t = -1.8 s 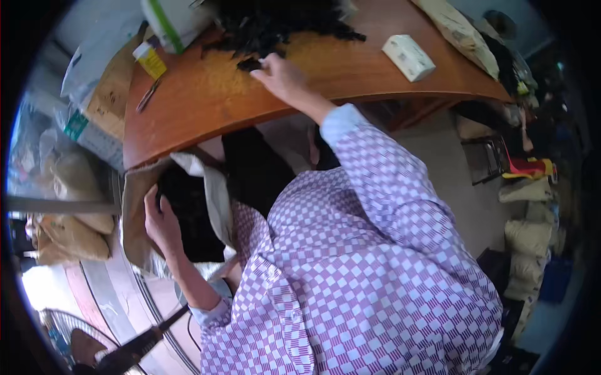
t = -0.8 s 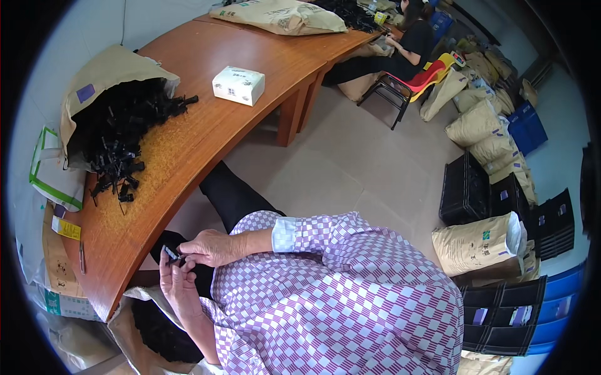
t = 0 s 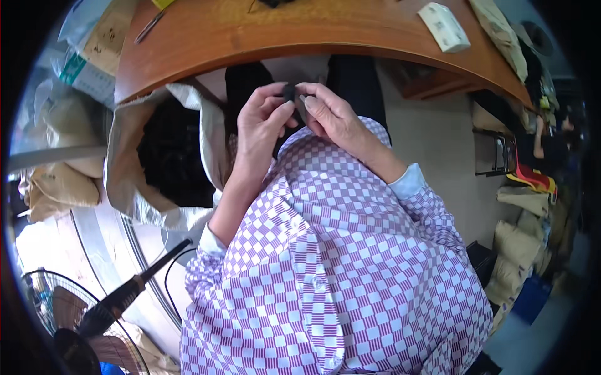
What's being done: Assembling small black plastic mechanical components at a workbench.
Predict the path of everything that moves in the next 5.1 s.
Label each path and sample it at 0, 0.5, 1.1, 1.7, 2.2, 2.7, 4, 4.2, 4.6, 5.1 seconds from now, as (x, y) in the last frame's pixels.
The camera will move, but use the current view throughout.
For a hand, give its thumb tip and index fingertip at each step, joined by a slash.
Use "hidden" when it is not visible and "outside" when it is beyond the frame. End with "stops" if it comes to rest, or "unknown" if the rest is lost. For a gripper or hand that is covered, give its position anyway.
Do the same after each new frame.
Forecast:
thin metal hand tool: (302, 97) (282, 104) (299, 90) (305, 94) (280, 106) (253, 98) (307, 105) (297, 107) (285, 108) (279, 107)
small black plastic part: (289, 93) (279, 99) (267, 97) (288, 113) (271, 109) (247, 105) hidden hidden hidden hidden
small black plastic part: hidden hidden hidden hidden hidden hidden (289, 110) (282, 106) (276, 110) (272, 110)
left hand: (290, 104)/(287, 89) (284, 113)/(280, 92) (269, 101)/(262, 83) (287, 115)/(290, 94) (280, 118)/(276, 97) (254, 112)/(245, 96) (289, 110)/(294, 93) (295, 116)/(289, 96) (287, 118)/(279, 102) (278, 117)/(273, 101)
right hand: (308, 99)/(294, 91) (286, 106)/(276, 98) (292, 98)/(286, 92) (298, 105)/(293, 109) (283, 107)/(279, 116) (255, 102)/(252, 105) (306, 106)/(298, 84) (304, 109)/(299, 104) (290, 111)/(288, 115) (283, 113)/(277, 109)

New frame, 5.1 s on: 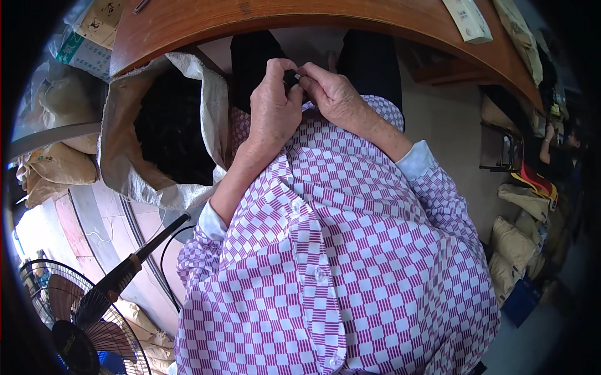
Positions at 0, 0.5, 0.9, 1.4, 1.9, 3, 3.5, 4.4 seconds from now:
thin metal hand tool: (298, 77) (334, 60) (332, 63) (302, 67) (276, 62) (292, 20) (298, 33) (310, 62)
small black plastic part: (290, 79) (294, 69) (311, 82) (297, 64) (275, 58) hidden hidden hidden
small black plastic part: hidden hidden hidden hidden hidden (316, 13) (304, 113) (297, 56)
left hand: (296, 87)/(291, 70) (285, 66)/(292, 47) (308, 81)/(322, 63) (295, 74)/(298, 53) (273, 72)/(274, 47) (248, 51)/(236, 24) (308, 115)/(325, 91) (309, 66)/(303, 49)
right hand: (302, 83)/(295, 78) (320, 67)/(313, 68) (323, 75)/(310, 74) (308, 66)/(292, 64) (280, 65)/(266, 62) (328, 21)/(328, 6) (324, 99)/(319, 95) (317, 62)/(311, 66)

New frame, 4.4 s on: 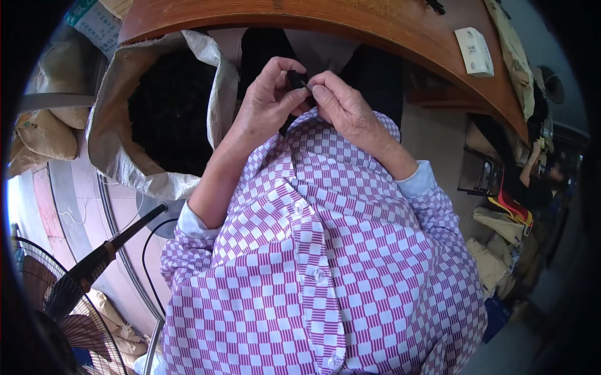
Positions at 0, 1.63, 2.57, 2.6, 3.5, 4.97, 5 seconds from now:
thin metal hand tool: (308, 88) (338, 80) (284, 73) (280, 72) outside (301, 91) (301, 91)
small black plastic part: (297, 80) (315, 94) (283, 69) (280, 68) hidden hidden hidden
small black plastic part: outside outside outside outside outside (309, 99) (308, 100)
left hand: (306, 91)/(304, 74) (317, 96)/(329, 78) (281, 81)/(285, 55) (278, 80)/(282, 54) (262, 62)/(232, 10) (302, 101)/(297, 81) (301, 102)/(296, 82)
right hand: (315, 90)/(308, 91) (324, 91)/(313, 85) (288, 73)/(273, 64) (284, 71)/(270, 63) (316, 5)/(311, 6) (305, 95)/(301, 97) (305, 95)/(300, 97)

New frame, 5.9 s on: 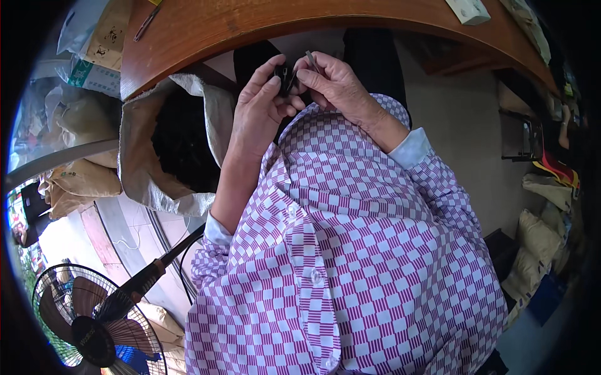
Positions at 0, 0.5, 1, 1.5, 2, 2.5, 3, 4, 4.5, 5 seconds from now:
thin metal hand tool: (313, 62) (311, 64) (279, 75) (265, 80) outside outside (305, 61) (290, 77) (315, 61) (310, 67)
small black plastic part: (285, 78) (292, 87) (270, 74) (260, 77) hidden hidden hidden hidden hidden hidden
small black plastic part: hidden hidden hidden hidden outside outside (279, 78) (285, 81) (278, 76) (293, 86)
left hand: (275, 77)/(285, 58) (286, 84)/(295, 66) (278, 85)/(276, 61) (265, 90)/(264, 68) (172, 125)/(159, 112) (230, 68)/(204, 43) (297, 89)/(279, 62) (287, 88)/(283, 71) (269, 73)/(271, 54) (296, 90)/(299, 67)
right hand: (301, 71)/(297, 70) (301, 78)/(290, 77) (284, 74)/(273, 76) (264, 80)/(258, 86) outside outside (294, 78)/(291, 80) (292, 81)/(289, 81) (301, 68)/(294, 68) (298, 80)/(294, 77)

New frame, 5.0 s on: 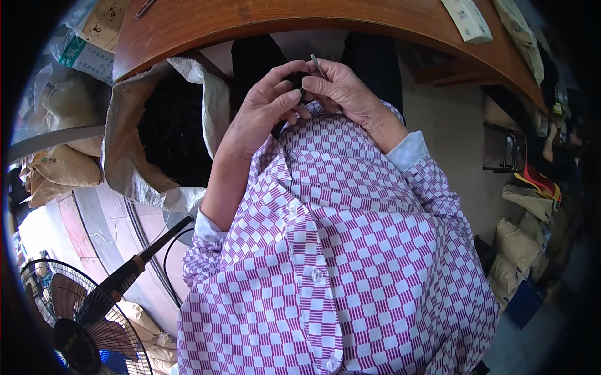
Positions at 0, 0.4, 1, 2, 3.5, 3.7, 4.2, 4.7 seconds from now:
thin metal hand tool: (317, 67) (311, 70) (313, 66) (287, 70) hidden (320, 72) (300, 72) (299, 69)
small black plastic part: (298, 83) (295, 87) (297, 83) (285, 67) hidden hidden hidden hidden
left hand: (301, 88)/(305, 65) (301, 96)/(303, 70) (301, 91)/(304, 67) (284, 82)/(285, 54) (276, 67)/(298, 58) (301, 76)/(305, 61) (302, 81)/(300, 58) (293, 79)/(297, 58)
right hand: (305, 77)/(298, 74) (297, 84)/(294, 81) (297, 74)/(296, 75) (290, 71)/(275, 67) (318, 66)/(294, 57) (318, 72)/(302, 50) (307, 71)/(293, 62) (301, 70)/(287, 66)

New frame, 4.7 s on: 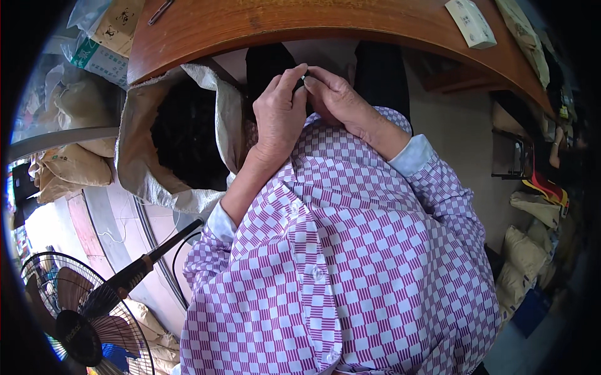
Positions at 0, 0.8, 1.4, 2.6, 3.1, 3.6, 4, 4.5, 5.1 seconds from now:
thin metal hand tool: (304, 78) (326, 69) (320, 78) hidden outside (341, 30) (323, 65) (309, 75) (338, 64)
small black plastic part: (304, 75) (302, 82) (301, 91) (223, 90) hidden hidden hidden hidden hidden
small black plastic part: hidden hidden hidden outside outside (316, 28) (313, 62) (303, 74) (305, 65)
left hand: (298, 88)/(301, 68) (298, 82)/(302, 64) (307, 106)/(307, 79) (232, 97)/(224, 86) (252, 65)/(235, 39) (329, 50)/(311, 22) (322, 73)/(313, 58) (310, 86)/(304, 69) (293, 63)/(297, 50)
right hand: (306, 79)/(293, 75) (316, 80)/(311, 78) (307, 92)/(310, 93) (289, 42)/(290, 35) outside (329, 36)/(322, 44) (329, 66)/(319, 70) (313, 76)/(311, 79) (327, 70)/(322, 71)

